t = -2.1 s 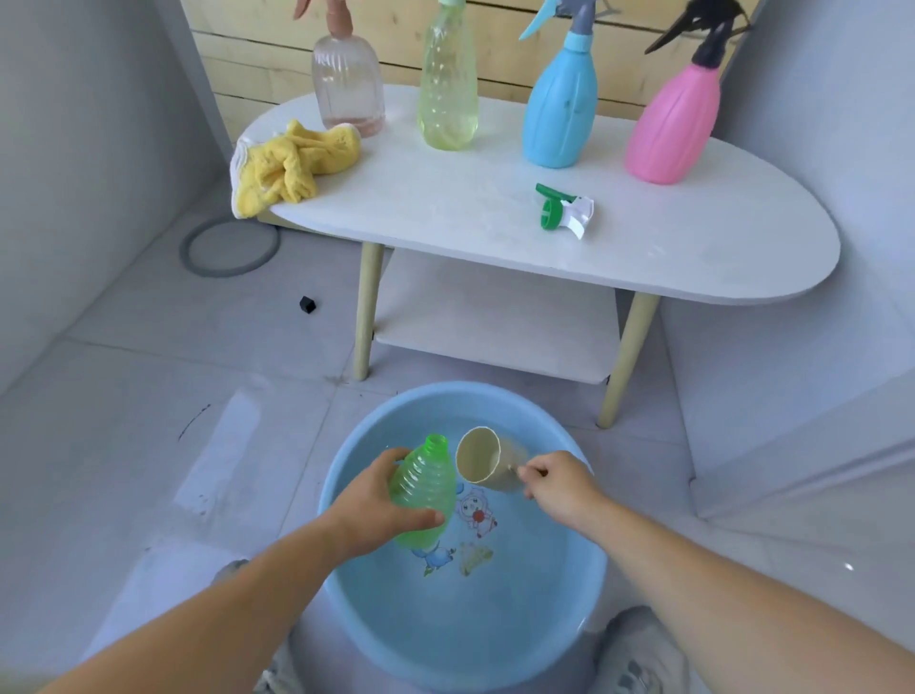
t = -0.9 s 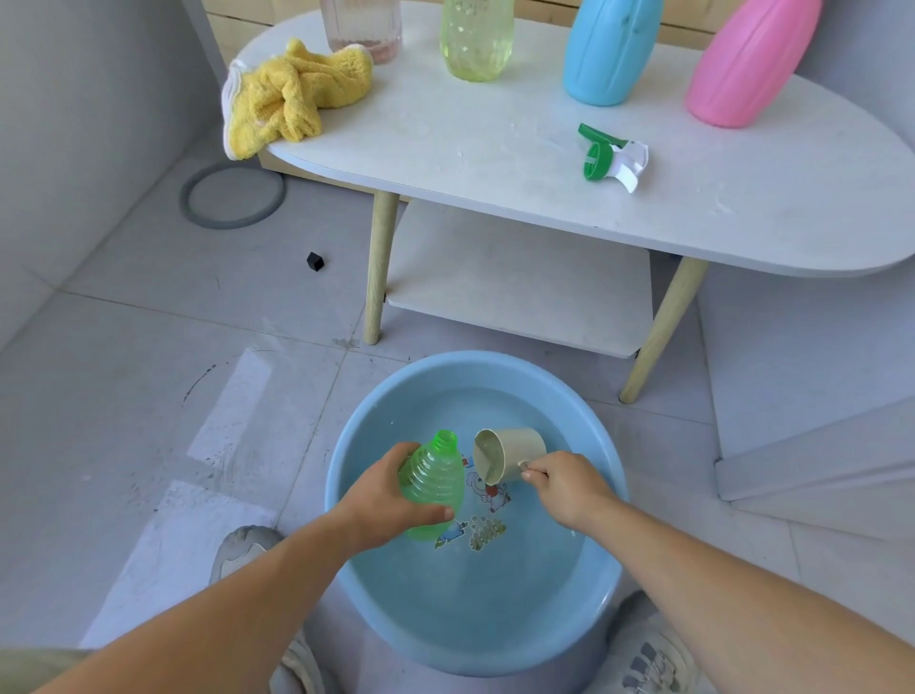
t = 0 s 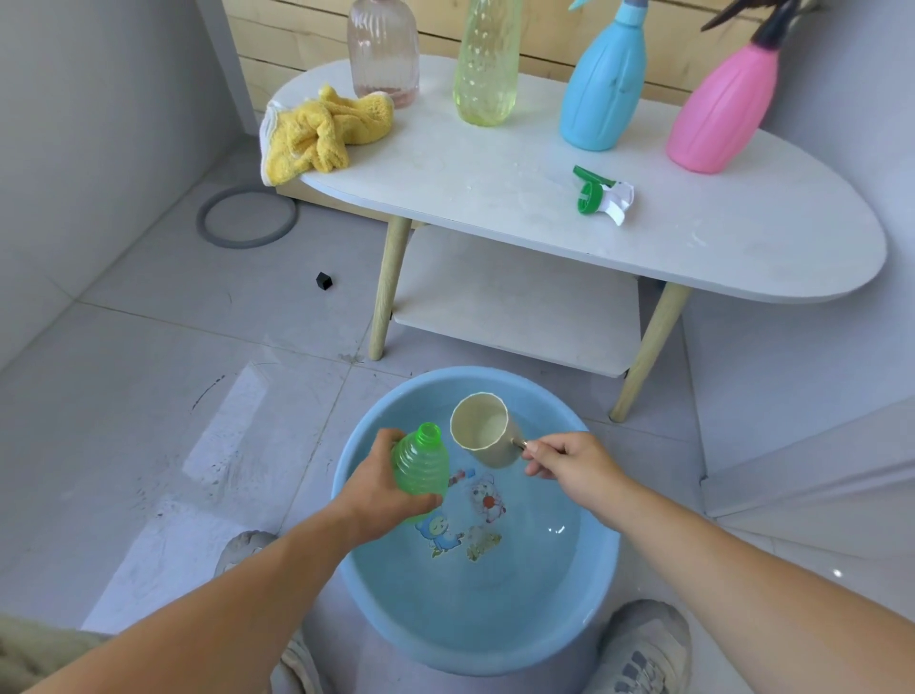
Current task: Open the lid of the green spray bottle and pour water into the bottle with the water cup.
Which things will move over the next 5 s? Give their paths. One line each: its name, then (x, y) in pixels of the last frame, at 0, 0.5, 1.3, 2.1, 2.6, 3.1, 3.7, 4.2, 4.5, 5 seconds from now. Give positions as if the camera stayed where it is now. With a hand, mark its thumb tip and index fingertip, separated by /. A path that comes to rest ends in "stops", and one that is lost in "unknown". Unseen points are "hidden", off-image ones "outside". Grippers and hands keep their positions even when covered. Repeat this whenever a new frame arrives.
ribbed green spray bottle: (422, 468) (437, 447) (447, 437) stops
cream mug with copper handle: (486, 429) (505, 389) (508, 373) (509, 366) (506, 363) (506, 361) (504, 360) (504, 357) (502, 354) (498, 351)
left hand: (437, 500)/(411, 444) (455, 482)/(433, 419) (466, 474)/(445, 407) stops
right hand: (529, 445)/(520, 460) (562, 407)/(552, 427) (564, 389)/(561, 416) (566, 382)/(562, 402) (560, 383)/(552, 392) (563, 384)/(552, 393) (558, 386)/(552, 402) stops

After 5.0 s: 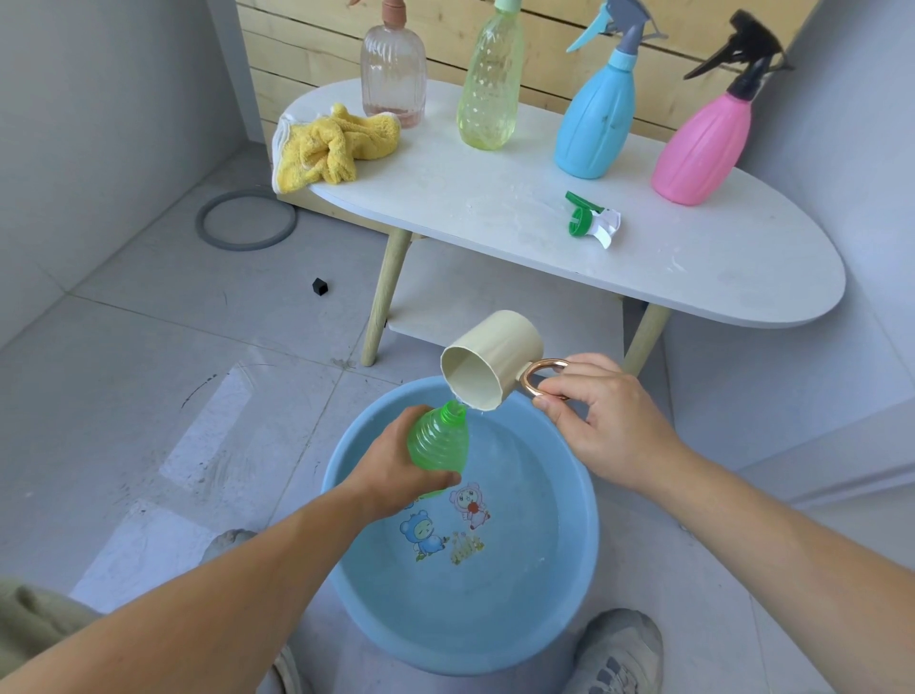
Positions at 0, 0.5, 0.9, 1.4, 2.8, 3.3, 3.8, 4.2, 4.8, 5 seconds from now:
ribbed green spray bottle: (437, 442) (438, 443) (439, 442) (438, 442) (428, 459) (421, 447) (424, 439) (432, 434) stops
cream mug with copper handle: (490, 359) (488, 356) (483, 358) (489, 360) (501, 478) (485, 439) (492, 377) (497, 370) stops
left hand: (459, 478)/(437, 413) (459, 478)/(435, 413) (459, 477)/(433, 411) (458, 478)/(432, 413) (445, 491)/(427, 430) (438, 479)/(421, 423) (443, 470)/(425, 414) (449, 466)/(435, 408) stops
right hand: (541, 399)/(540, 409) (540, 398)/(540, 409) (538, 401)/(536, 413) (533, 391)/(532, 411) (515, 479)/(530, 503) (518, 446)/(517, 468) (547, 389)/(545, 420) (549, 383)/(551, 412) (542, 386)/(539, 406) (542, 387)/(538, 403)

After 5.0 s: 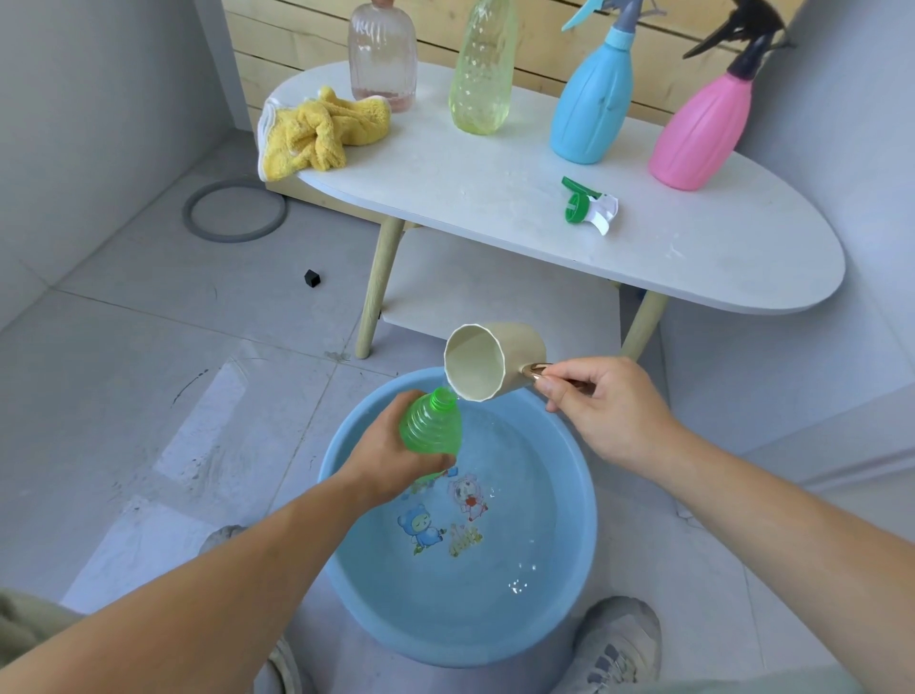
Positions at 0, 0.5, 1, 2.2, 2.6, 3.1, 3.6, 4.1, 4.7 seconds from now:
cream mug with copper handle: (493, 361) (491, 355) (492, 349) (490, 344) (486, 343) (479, 343) (486, 353) (499, 452) (501, 467)
right hand: (539, 378)/(536, 394) (539, 376)/(537, 396) (539, 376)/(535, 394) (538, 382)/(536, 392) (536, 384)/(533, 395) (531, 385)/(530, 398) (527, 380)/(527, 402) (523, 448)/(519, 471) (518, 458)/(518, 483)

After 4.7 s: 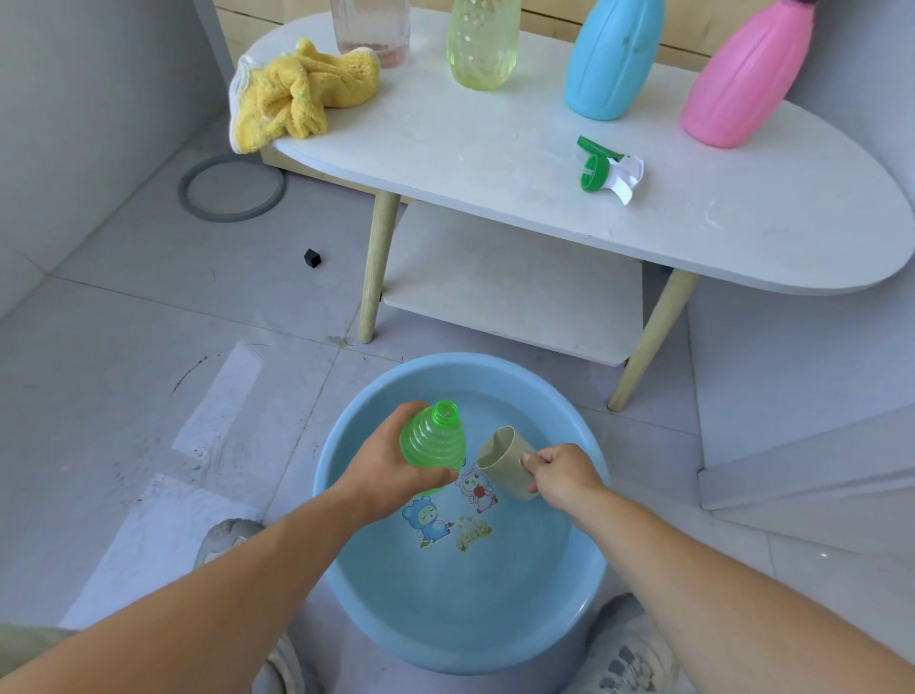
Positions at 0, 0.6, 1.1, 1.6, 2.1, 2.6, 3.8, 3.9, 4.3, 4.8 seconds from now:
cream mug with copper handle: (509, 462) (503, 460) (505, 407) (508, 363) (502, 367) (499, 362) (496, 352) stops
right hand: (528, 453)/(528, 480) (523, 452)/(519, 475) (549, 414)/(544, 435) (569, 376)/(575, 415) (553, 385)/(553, 412) (547, 386)/(540, 406) (548, 391)/(550, 406) (548, 392)/(550, 408) (549, 393)/(554, 412) (546, 386)/(547, 407)

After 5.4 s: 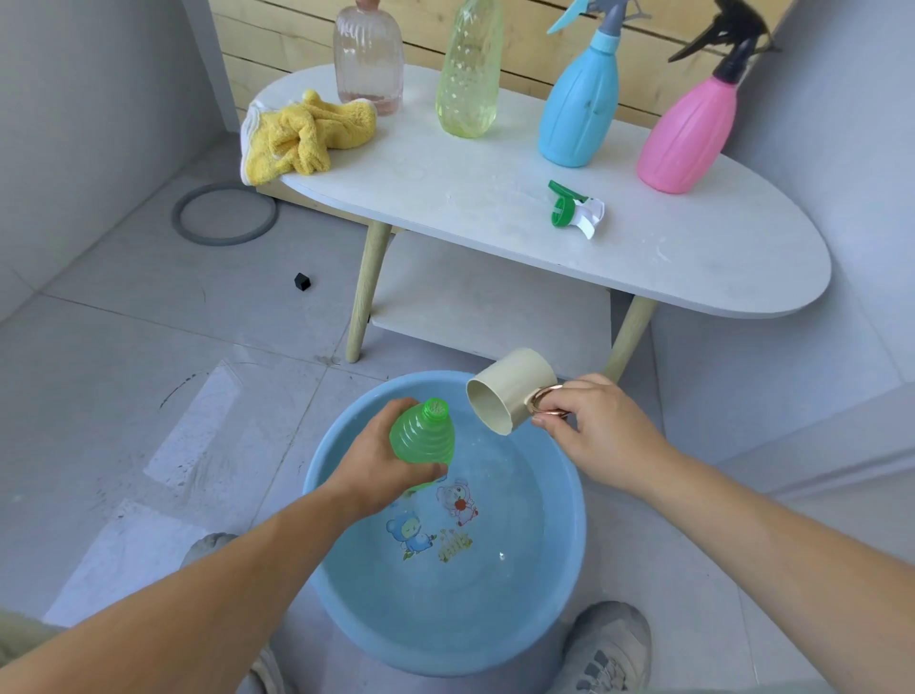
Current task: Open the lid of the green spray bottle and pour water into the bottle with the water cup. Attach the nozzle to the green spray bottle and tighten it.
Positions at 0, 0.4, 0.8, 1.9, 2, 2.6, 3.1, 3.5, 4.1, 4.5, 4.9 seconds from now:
ribbed green spray bottle: (423, 438) (433, 433) (444, 417) (603, 186) (602, 188) (599, 194) (544, 170) (510, 168) (497, 156) (509, 156) (521, 163)
cream mug with copper handle: (510, 391) (519, 384) (534, 387) (702, 223) (699, 225) (698, 227) (744, 164) stops
white and green spray nozzle: (579, 212) (579, 212) (579, 212) (579, 212) (579, 212) (579, 212) (579, 212) (562, 213) (677, 64) (734, 27) outside
left hand: (443, 468)/(421, 405) (454, 463)/(434, 401) (469, 450)/(448, 381) (637, 218)/(614, 149) (634, 221)/(614, 153) (627, 230)/(612, 160) (579, 195)/(552, 134) (543, 191)/(515, 133) (535, 169)/(499, 119) (552, 166)/(505, 117) (560, 177)/(517, 121)
right hand: (536, 418)/(544, 424) (550, 437)/(562, 438) (567, 428)/(571, 433) (804, 218)/(780, 225) (798, 221)/(772, 229) (820, 202)/(801, 213) (643, 136)/(641, 165) (547, 200)/(558, 200) (642, 33)/(662, 22) (683, 33)/outside (637, 38)/outside

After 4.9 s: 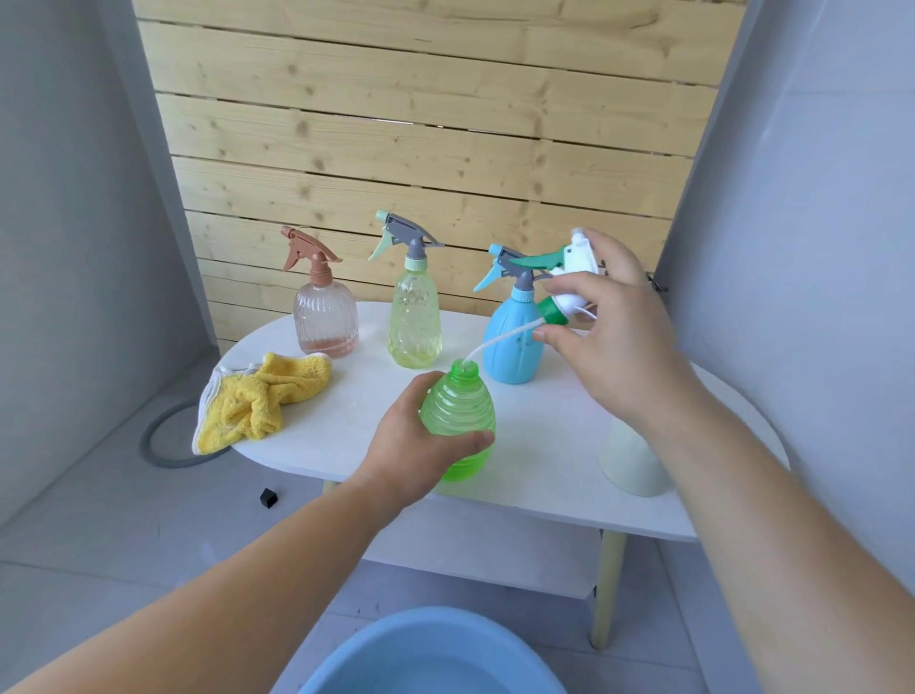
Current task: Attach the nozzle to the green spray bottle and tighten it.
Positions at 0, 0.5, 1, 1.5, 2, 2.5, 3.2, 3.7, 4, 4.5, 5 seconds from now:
ribbed green spray bottle: (459, 419) (474, 407) (477, 406) (476, 407) (477, 409) (476, 410) (485, 412) (488, 411) stops
white and green spray nozzle: (572, 275) (493, 305) (482, 315) (471, 324) (476, 320) (472, 318) (484, 318) (489, 320) stops
left hand: (495, 436)/(452, 377) (503, 427)/(473, 374) (497, 433)/(477, 373) (488, 436)/(476, 366) (487, 435)/(478, 368) (489, 434)/(475, 366) (496, 440)/(467, 380) (508, 444)/(482, 375) stops
right hand: (535, 330)/(538, 288) (487, 348)/(479, 324) (493, 353)/(474, 284) (496, 358)/(452, 299) (478, 362)/(465, 293) (464, 356)/(461, 290) (474, 356)/(476, 294) (493, 360)/(483, 296) (494, 363)/(484, 296) (502, 367)/(483, 300) (492, 361)/(494, 295)

